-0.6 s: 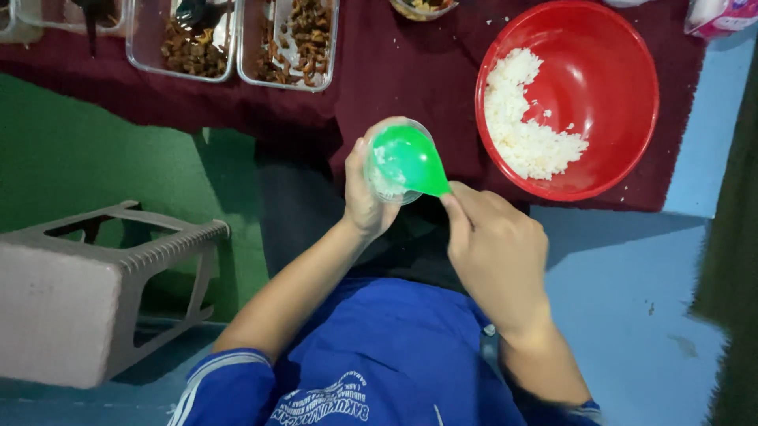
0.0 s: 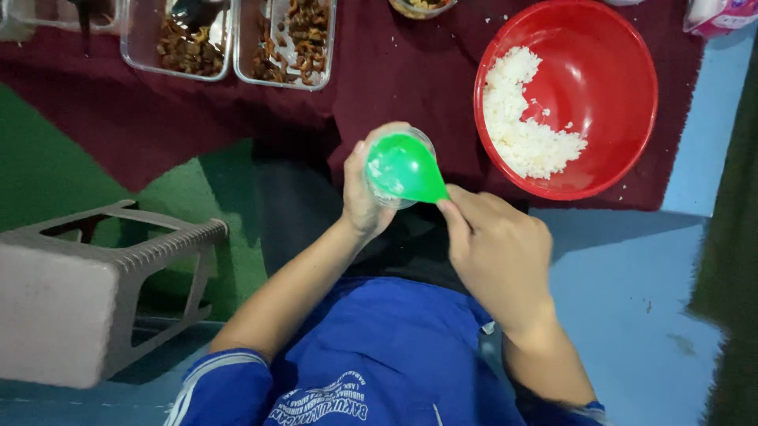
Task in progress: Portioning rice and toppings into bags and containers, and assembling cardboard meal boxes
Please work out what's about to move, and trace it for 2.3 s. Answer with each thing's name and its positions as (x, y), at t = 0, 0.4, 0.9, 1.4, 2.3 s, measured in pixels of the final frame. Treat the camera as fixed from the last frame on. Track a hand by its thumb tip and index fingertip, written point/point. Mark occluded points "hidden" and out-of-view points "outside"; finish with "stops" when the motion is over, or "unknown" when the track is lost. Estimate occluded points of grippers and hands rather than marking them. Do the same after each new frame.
green plastic rice scoop: (411, 170) (411, 179) (409, 172) (435, 163) (414, 170)
left hand: (361, 141)/(398, 122) (364, 147)/(403, 129) (359, 144)/(399, 120) (344, 138)/(384, 118) (357, 149)/(378, 134)
right hand: (442, 203)/(438, 192) (442, 204)/(439, 196) (444, 203)/(435, 194) (472, 201)/(459, 192) (446, 203)/(437, 194)

